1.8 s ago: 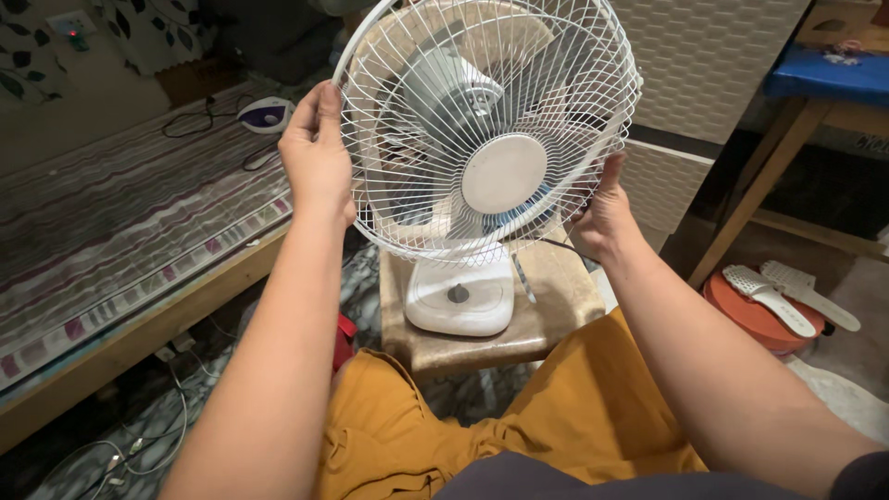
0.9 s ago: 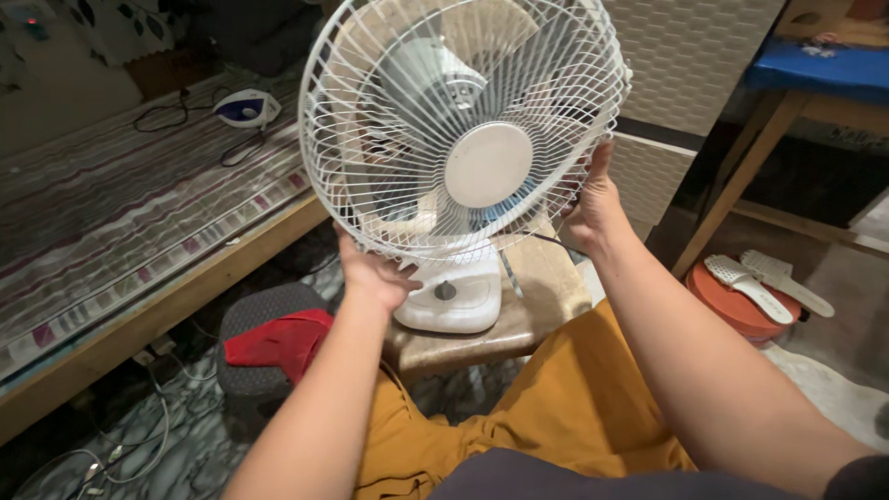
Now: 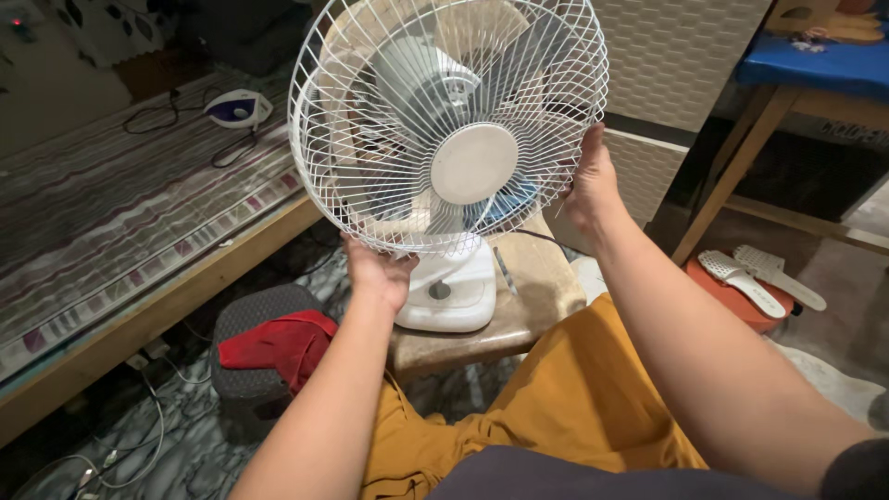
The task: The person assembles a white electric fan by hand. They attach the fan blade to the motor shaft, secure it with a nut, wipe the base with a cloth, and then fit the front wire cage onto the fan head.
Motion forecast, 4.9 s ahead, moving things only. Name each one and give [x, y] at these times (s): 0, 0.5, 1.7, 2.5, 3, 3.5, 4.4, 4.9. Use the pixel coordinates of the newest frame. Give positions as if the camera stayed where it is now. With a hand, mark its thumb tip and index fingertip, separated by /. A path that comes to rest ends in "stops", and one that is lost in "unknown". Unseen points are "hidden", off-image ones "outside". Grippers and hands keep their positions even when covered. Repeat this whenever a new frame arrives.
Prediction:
white wire front fan cage: [457, 128] [459, 132] [461, 180] [458, 202] [467, 205] [491, 218] [486, 214] [500, 215]
white plastic rim ring: [450, 103] [433, 125] [437, 95] [445, 99] [431, 107] [447, 99] [457, 103] [459, 108]
left hand: [343, 228]/[378, 214] [272, 188]/[303, 187] outside [299, 37]/[328, 47] [280, 98]/[315, 102] [290, 77]/[315, 70] [318, 147]/[311, 121] [325, 168]/[316, 147]
right hand: [601, 130]/[564, 123] [604, 145]/[555, 140] [628, 190]/[565, 174] [626, 200]/[560, 188] [555, 193]/[531, 208] [578, 176]/[554, 195] [579, 129]/[556, 138] [591, 123]/[574, 135]

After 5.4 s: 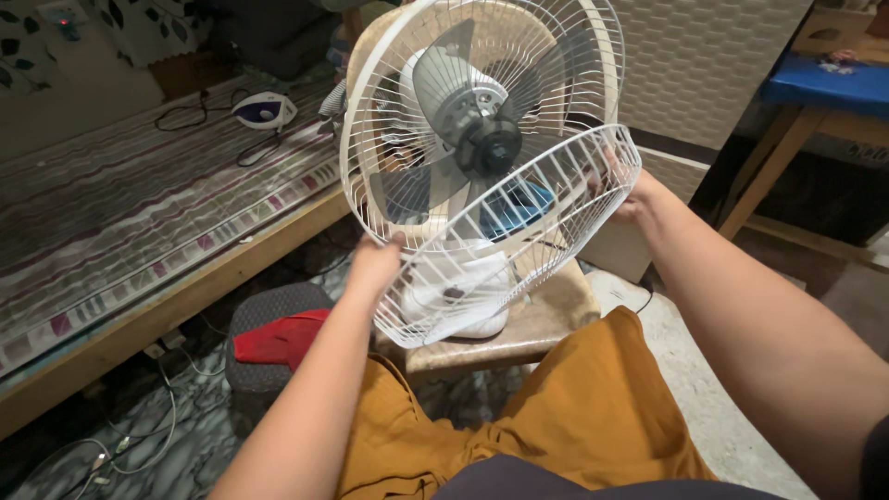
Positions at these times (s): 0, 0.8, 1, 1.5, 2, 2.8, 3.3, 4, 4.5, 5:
white wire front fan cage: [511, 239] [582, 138] [534, 138] [512, 123] [506, 128] [508, 137] [580, 186] [616, 216] [609, 199] [563, 173]
white plastic rim ring: [481, 125] [470, 125] [473, 119] [475, 110] [473, 115] [457, 144] [444, 186] [518, 116] [556, 178] [516, 155]
small black-handled screwdriver: hidden hidden hidden [665, 115] [657, 112] [662, 131] [700, 180] [747, 241] [740, 242] [732, 224]
left hand: [397, 233]/[394, 228] [402, 243]/[408, 233] [409, 245]/[406, 227] [414, 258]/[408, 227] [417, 258]/[415, 230] [399, 253]/[388, 231] [313, 119]/[321, 122] outside [483, 80]/[488, 87] [392, 86]/[420, 88]
right hand: [606, 142]/[591, 152] [724, 13]/[699, 64] [678, 7]/[646, 57] [647, 16]/[617, 52] [627, 20]/[608, 62] [637, 30]/[610, 84] [722, 116]/[689, 138] [768, 141]/[758, 169] [763, 133]/[743, 165] [744, 88]/[708, 111]

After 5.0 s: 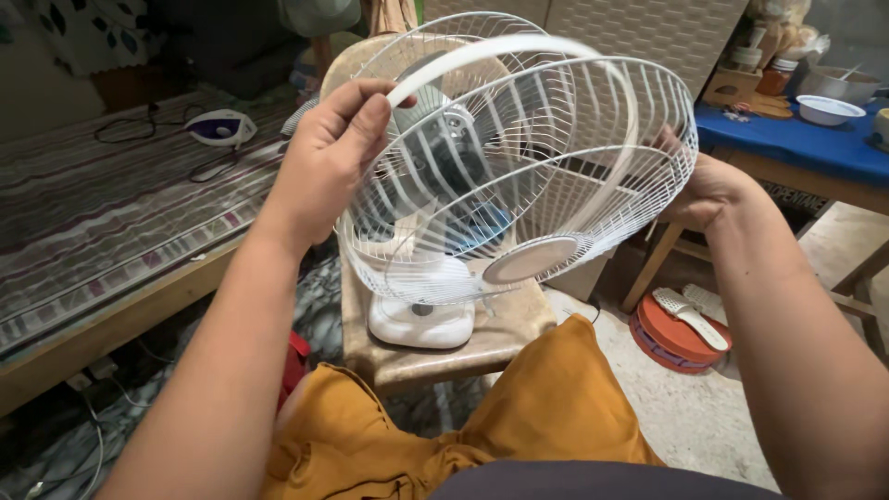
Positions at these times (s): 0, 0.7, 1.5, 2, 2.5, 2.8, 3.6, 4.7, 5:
white wire front fan cage: [522, 192] [496, 197] [422, 205] [443, 185] [445, 169] [444, 166] [441, 157] [357, 140] [343, 160]
white plastic rim ring: [489, 167] [441, 150] [414, 163] [442, 190] [444, 165] [443, 157] [414, 147] [355, 124] [350, 132]
small black-handled screwdriver: [664, 237] [649, 205] hidden hidden hidden hidden hidden [522, 304] [549, 303]
left hand: [384, 103]/[406, 107] [340, 110]/[343, 130] [236, 85]/[254, 106] [203, 174]/[265, 168] [290, 257]/[334, 251] [289, 253]/[323, 266] [280, 240]/[305, 254] [264, 249]/[306, 245] [253, 233]/[298, 203]
right hand: [667, 124]/[640, 142] [643, 127]/[622, 127] [599, 128]/[563, 141] [613, 38]/[590, 79] [618, 7]/[600, 56] [621, 11]/[598, 53] [575, 207]/[557, 198] [507, 280]/[499, 261] [527, 280]/[521, 254]

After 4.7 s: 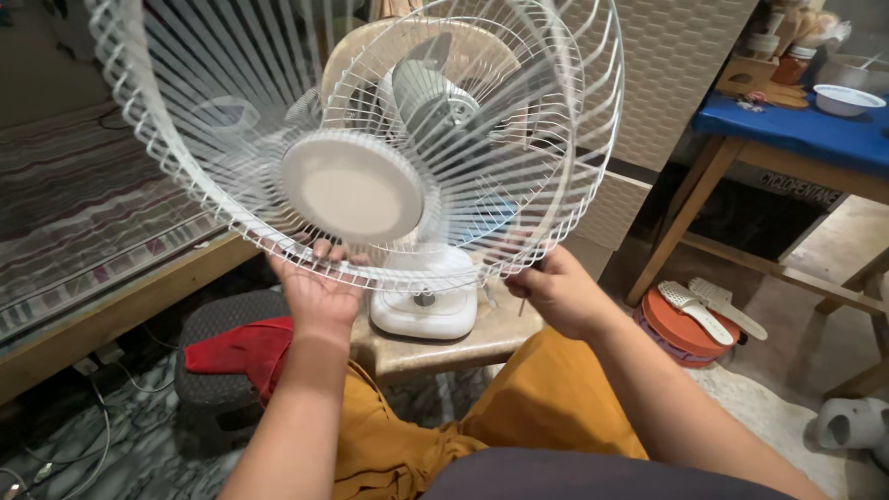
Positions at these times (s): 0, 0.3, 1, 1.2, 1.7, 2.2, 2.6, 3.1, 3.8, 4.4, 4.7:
white wire front fan cage: [356, 125] [341, 146] [322, 133] [327, 134] [357, 162] [379, 158] [380, 145] [377, 125] [391, 107] stops
white plastic rim ring: [353, 108] [347, 116] [383, 104] [374, 105] [366, 132] [384, 131] [391, 120] [384, 107] [391, 90] [390, 82] [387, 82]
small black-handled screwdriver: [525, 294] [553, 294] [696, 136] [695, 86] [665, 8] [662, 34] [619, 149] [588, 231] [577, 247] [582, 246] [589, 251]
left hand: [262, 238]/[305, 233] [249, 221]/[295, 191] [199, 236]/[279, 220] [211, 236]/[281, 224] [213, 243]/[279, 252] [242, 251]/[282, 269] [256, 244]/[288, 264] [256, 230]/[291, 255] [287, 230]/[308, 253] [261, 226]/[302, 241] [247, 223]/[294, 241]
right hand: [509, 269]/[501, 250] [530, 270]/[524, 242] [626, 149]/[609, 128] [619, 90]/[598, 70] [568, 40]/[557, 31] [594, 63]/[579, 48] [627, 119]/[595, 102] [595, 202]/[579, 185] [590, 201]/[569, 204] [590, 191]/[566, 191] [580, 201]/[569, 176]

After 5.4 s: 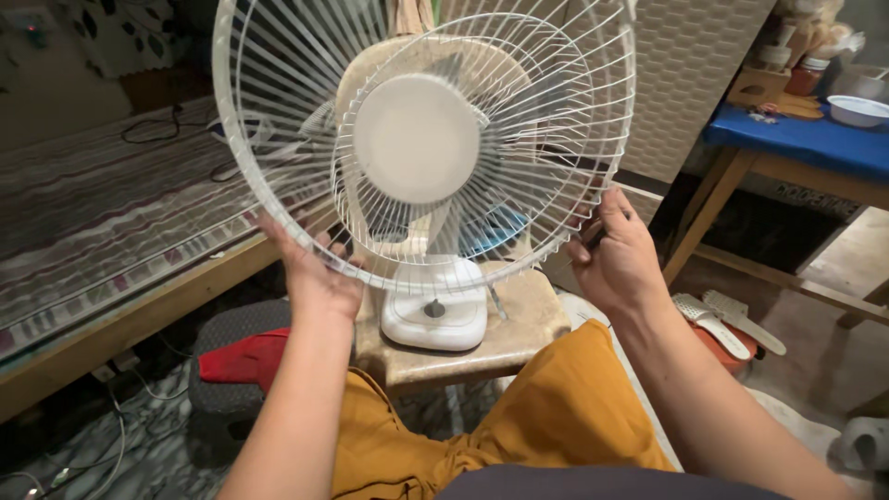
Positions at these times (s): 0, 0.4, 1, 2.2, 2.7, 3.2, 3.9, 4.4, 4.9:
white wire front fan cage: [421, 111] [438, 97] [461, 97] [466, 157] [464, 171] [468, 180] [489, 163] [489, 140] [475, 146]
white plastic rim ring: [422, 94] [436, 86] [453, 94] [454, 146] [448, 163] [451, 171] [482, 149] [479, 119] [463, 123]
small black-handled screwdriver: [592, 235] [593, 230] [605, 231] [616, 251] [610, 263] [616, 264] [644, 238] [620, 177] [615, 175]
left hand: [260, 223]/[306, 221] [263, 201]/[297, 203] [268, 191]/[303, 194] [271, 41]/[293, 78] [277, 56]/[295, 91] [295, 48]/[304, 100] [304, 72]/[316, 111] [309, 109]/[328, 142] [247, 180]/[278, 183]
right hand: [614, 187]/[595, 191] [623, 181]/[601, 182] [635, 182]/[612, 181] [634, 203]/[614, 203] [625, 214]/[605, 216] [625, 218]/[607, 222] [653, 191]/[635, 194] [625, 132]/[608, 131] [617, 133]/[594, 131]

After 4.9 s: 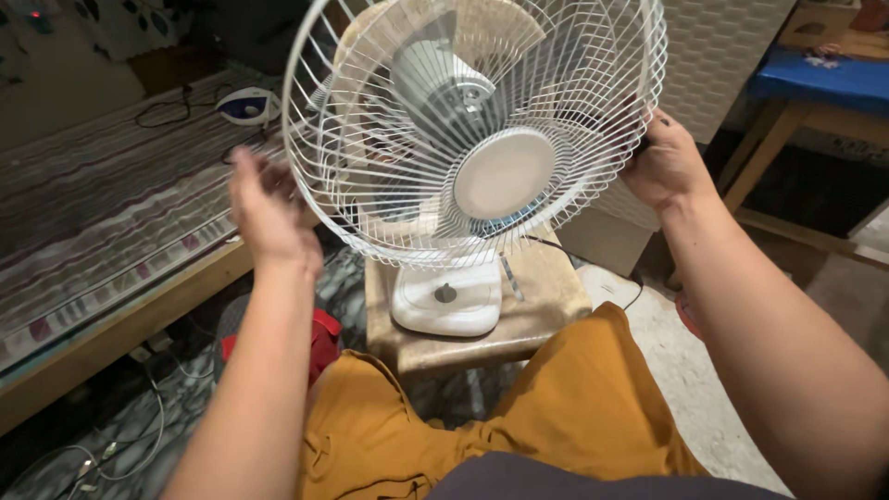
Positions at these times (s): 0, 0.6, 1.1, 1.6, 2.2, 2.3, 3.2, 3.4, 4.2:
white wire front fan cage: [483, 119] [488, 123] [476, 114] [476, 107] [468, 154] [469, 156] [472, 146] [472, 144] [471, 138]
white plastic rim ring: [469, 94] [472, 99] [454, 93] [456, 85] [460, 135] [461, 138] [464, 126] stops
small black-handled screwdriver: [639, 147] [658, 145] [663, 138] [666, 135] [630, 155] [627, 157] [628, 134] hidden hidden
left hand: [238, 168]/[273, 169] [338, 249]/[374, 235] [284, 238]/[330, 237] [285, 224]/[333, 216] [395, 259]/[423, 236] [398, 256]/[424, 231] [399, 245]/[425, 217] stops
right hand: [642, 100]/[616, 98] [659, 94]/[635, 95] [669, 84]/[641, 88] [673, 79]/[646, 81] [631, 112]/[612, 110] [630, 111]/[608, 106] [632, 85]/[616, 77] stops

